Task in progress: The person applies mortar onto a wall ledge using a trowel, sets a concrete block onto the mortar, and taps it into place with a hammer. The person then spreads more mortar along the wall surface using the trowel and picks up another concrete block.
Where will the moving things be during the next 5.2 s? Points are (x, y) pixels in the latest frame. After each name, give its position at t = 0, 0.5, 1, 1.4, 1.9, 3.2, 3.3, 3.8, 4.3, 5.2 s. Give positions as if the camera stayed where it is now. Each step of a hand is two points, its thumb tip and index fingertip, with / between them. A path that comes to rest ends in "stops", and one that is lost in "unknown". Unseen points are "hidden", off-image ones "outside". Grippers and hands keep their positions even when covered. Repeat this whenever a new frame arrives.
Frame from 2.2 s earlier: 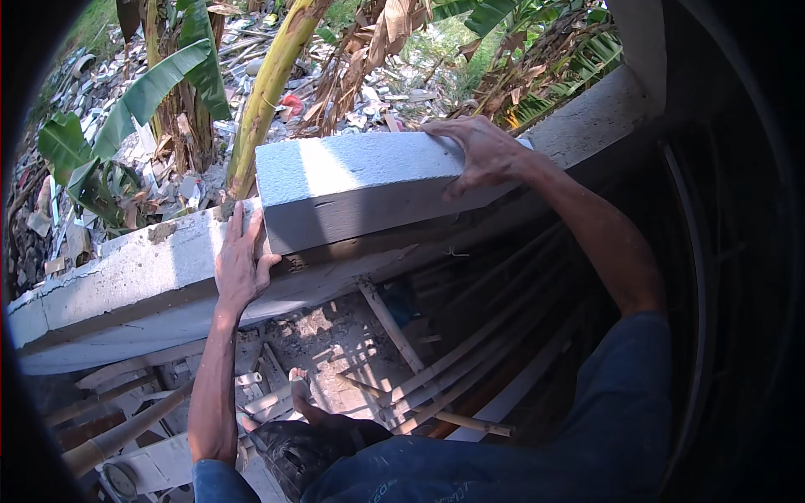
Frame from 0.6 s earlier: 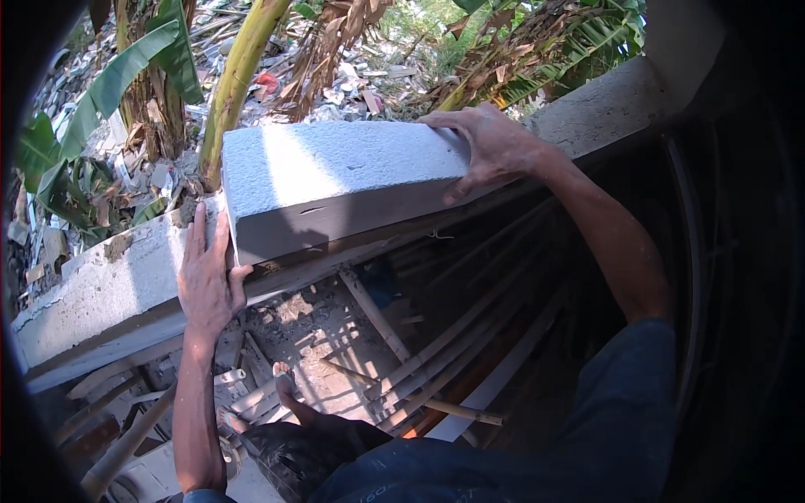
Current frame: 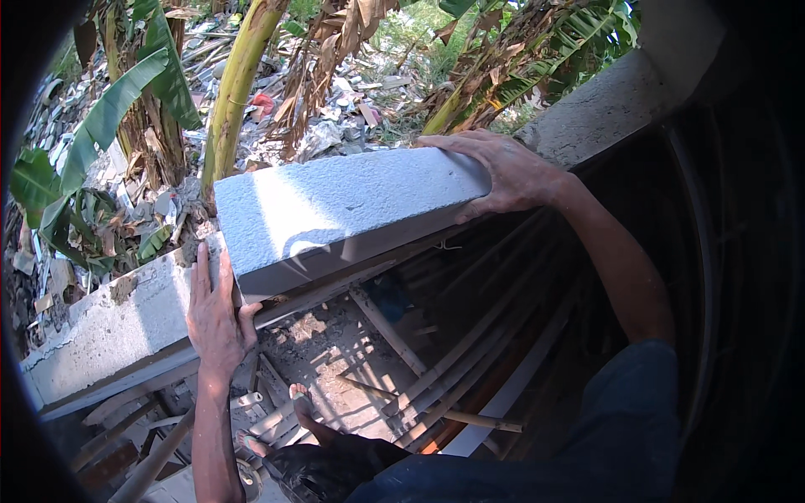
white concrete block: (352, 211) (375, 216) (368, 217) (361, 215) (360, 222) stops
yellow-handled claw hammer: hidden hidden hidden hidden hidden hidden hidden (208, 471) (208, 471) (229, 475)
left hand: (261, 299)/(223, 252) (256, 301)/(231, 272) (256, 302)/(234, 275) (254, 300)/(226, 268) (249, 304)/(230, 259) (265, 313)/(215, 258) (247, 339)/(193, 295) (284, 494)/(286, 494) outside/(305, 497) (281, 498)/outside
right hand: (466, 225)/(425, 138) (557, 164)/(542, 109) (524, 189)/(494, 148) (524, 189)/(492, 146) (528, 190)/(500, 148) (438, 431)/(439, 423) (430, 428)/(433, 427) (380, 391)/(385, 391) (312, 419)/(315, 407) (214, 467)/(215, 468)

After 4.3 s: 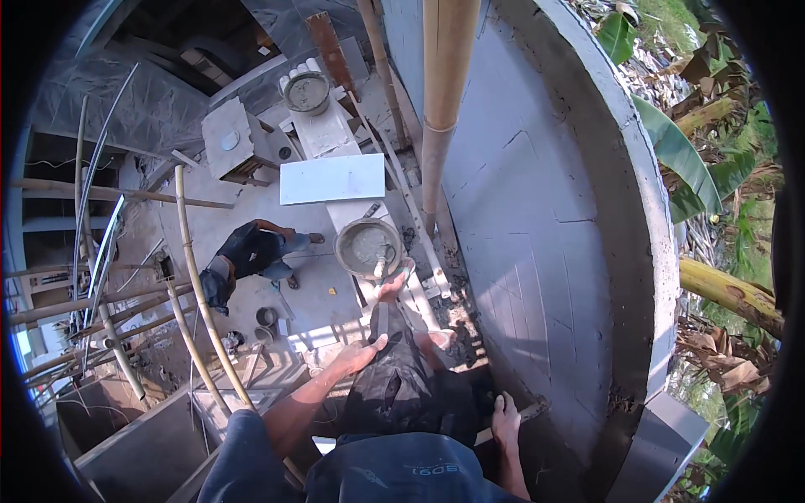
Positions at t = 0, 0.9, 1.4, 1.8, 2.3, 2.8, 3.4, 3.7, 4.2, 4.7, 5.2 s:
yellow-handled claw hammer: (370, 211) (359, 227) (347, 215) (366, 250) (595, 430) (694, 424) (706, 380) (706, 413) (725, 379) (727, 394) hidden
left hand: (389, 338)/(377, 349) (381, 323)/(353, 315) (380, 316)/(353, 309) (387, 328)/(358, 312) (497, 333)/(504, 305) (636, 409)/(668, 386) (632, 409)/(653, 390) (634, 412)/(659, 392) (631, 410)/(657, 390) (632, 409)/(657, 390) (630, 404)/(661, 389)
right hand: (496, 399)/(495, 396) (374, 217)/(371, 217) (362, 212)/(360, 209) (377, 283)/(379, 279) (564, 472)/(574, 451) (683, 456)/(691, 442) (697, 428)/(704, 412) (701, 447)/(708, 432) (711, 433)/(720, 418) (714, 446)/(724, 429) unknown

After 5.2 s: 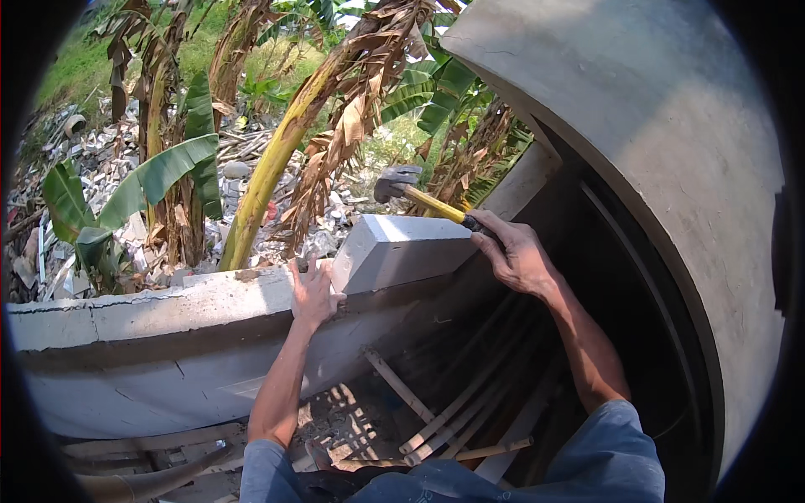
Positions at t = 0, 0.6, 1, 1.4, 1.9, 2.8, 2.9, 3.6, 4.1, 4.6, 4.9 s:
yellow-handled claw hammer: (435, 205) (493, 230) (507, 226) (508, 228) (504, 230) (493, 346) (473, 385) (434, 468) (424, 456) (407, 440) (397, 429)
left hand: (342, 298)/(330, 265) (339, 298)/(329, 262) (341, 298)/(333, 261) (336, 300)/(329, 263) (333, 301)/(329, 263) (329, 304)/(330, 261) (332, 305)/(329, 263) (335, 304)/(324, 262) (327, 306)/(319, 262) (285, 463)/(267, 465) outside
right hand: (476, 237)/(470, 216) (505, 241)/(508, 246) (511, 245)/(512, 247) (506, 247)/(508, 246) (511, 248)/(513, 248) (496, 362)/(489, 365) (478, 396)/(471, 402) (441, 471)/(444, 478) (425, 461)/(430, 475) (414, 465)/(416, 474) (407, 461)/(411, 467)

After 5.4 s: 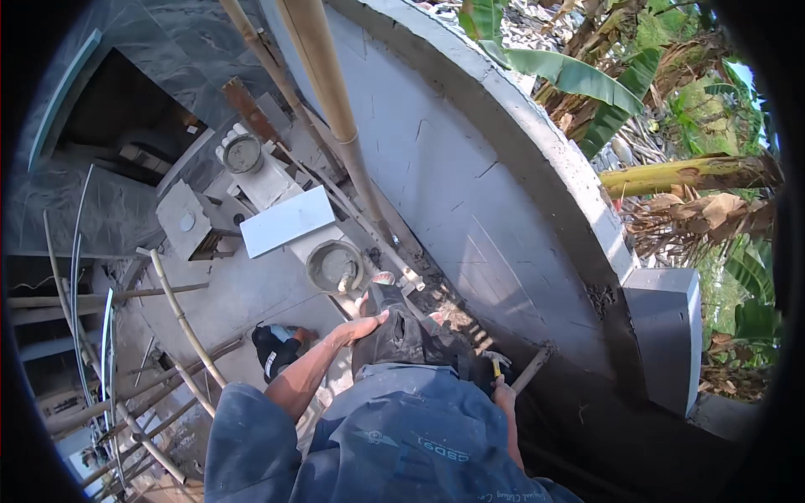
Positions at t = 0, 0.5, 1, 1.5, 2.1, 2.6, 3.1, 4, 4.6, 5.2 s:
yellow-handled claw hammer: (497, 368) (435, 303) (332, 234) (311, 244) (307, 248) (307, 248) (307, 248) hidden hidden hidden
round mortar bucket: (335, 267) (335, 267) (335, 267) (335, 267) (335, 267) (346, 261) (380, 278) (446, 266) (463, 281) (449, 255)
pointed mortar trowel: (348, 275) (348, 275) (348, 275) (348, 275) (348, 275) (357, 269) (425, 284) (475, 294) (477, 339) (519, 381)
left hand: (378, 316)/(378, 329) (383, 337)/(358, 336) (374, 334)/(349, 332) (365, 326)/(344, 330) (299, 295)/(296, 295) (337, 282)/(334, 276) (358, 299)/(353, 294) (380, 266)/(393, 247) (399, 255)/(412, 244) (388, 237)/(406, 228)
right hand: (494, 370)/(487, 382) (449, 305)/(445, 323) (344, 235)/(353, 243) (319, 235)/(327, 242) (356, 277)/(363, 276) (355, 278)/(369, 268) (447, 308)/(445, 294) (500, 333)/(481, 338) (500, 370)/(483, 380) (499, 398)/(486, 395)

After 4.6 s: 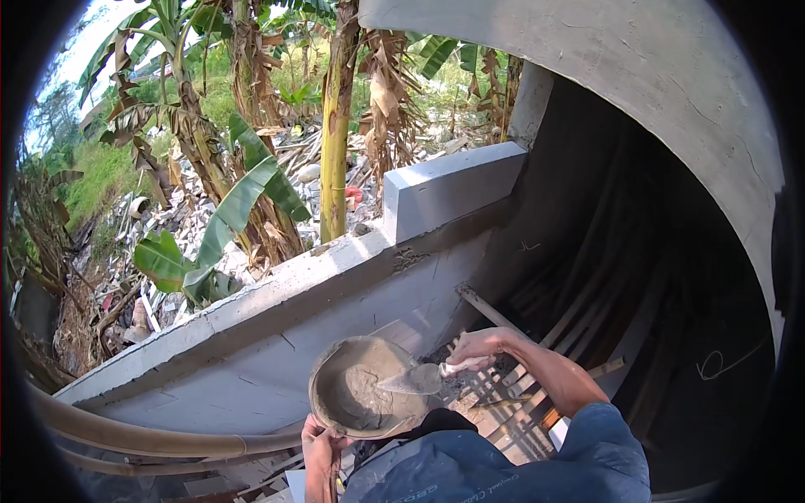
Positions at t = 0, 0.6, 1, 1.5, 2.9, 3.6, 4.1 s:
round mortar bucket: (367, 386) (356, 386) (346, 399) (341, 392) (352, 374) (343, 359) (356, 389)
pointed mortar trowel: (421, 379) (482, 331) (478, 360) (466, 309) (375, 386) (378, 342) (492, 152)
left hand: (336, 431)/(328, 421) (325, 432)/(320, 417) (323, 438)/(317, 427) (315, 431)/(307, 423) (327, 396)/(318, 393) (324, 402)/(313, 398) (328, 421)/(321, 416)
right hand: (451, 362)/(459, 375) (487, 354)/(484, 364) (486, 389)/(496, 379) (460, 349)/(466, 349) (392, 388)/(404, 381) (414, 352)/(428, 362) (484, 203)/(482, 196)

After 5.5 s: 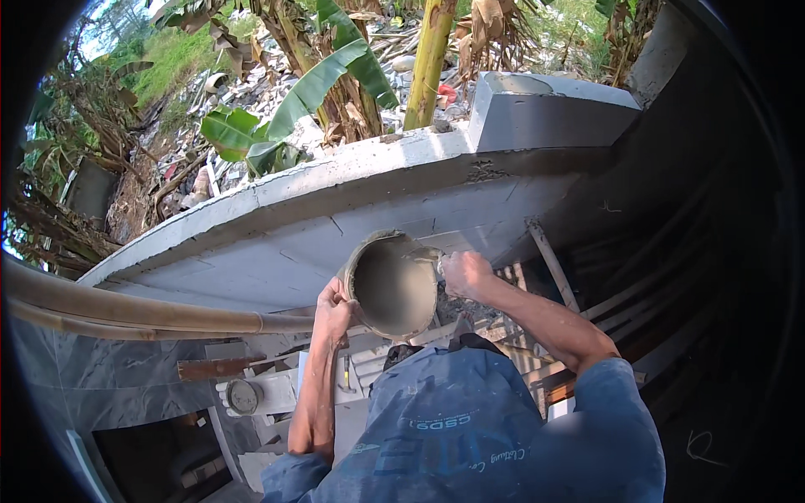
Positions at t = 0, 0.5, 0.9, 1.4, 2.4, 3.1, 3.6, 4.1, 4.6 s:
round mortar bucket: (392, 284) (390, 282) (387, 256) (398, 260) (385, 285) (396, 287) (407, 253) (436, 245) (395, 278)
pointed mortar trowel: (431, 258) (413, 306) (445, 254) (598, 94) (478, 195) (415, 312) (431, 265) (523, 168) (635, 126)
left hand: (352, 303)/(343, 298) (348, 303)/(342, 294) (353, 288)/(344, 280) (361, 297)/(355, 288) (351, 312)/(347, 306) (353, 298)/(347, 294) (365, 288)/(359, 279) (394, 278)/(387, 269) (362, 306)/(358, 298)
right hand: (446, 283)/(450, 276) (447, 307)/(460, 316) (473, 277)/(480, 284) (589, 138)/(588, 131) (502, 239)/(505, 226) (429, 318)/(433, 322) (470, 295)/(478, 295) (552, 218)/(547, 224) (622, 139)/(625, 134)

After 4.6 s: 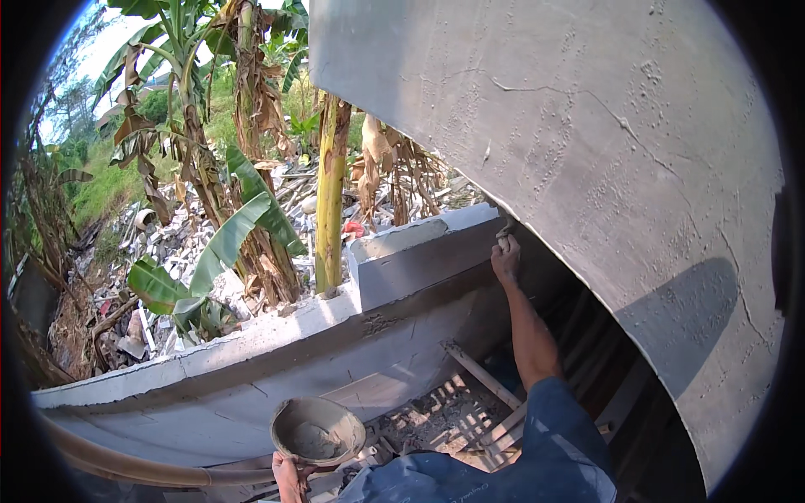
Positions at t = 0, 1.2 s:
pointed mortar trowel: (506, 226) (351, 400)
right hand: (495, 245)/(498, 239) (390, 408)/(385, 396)

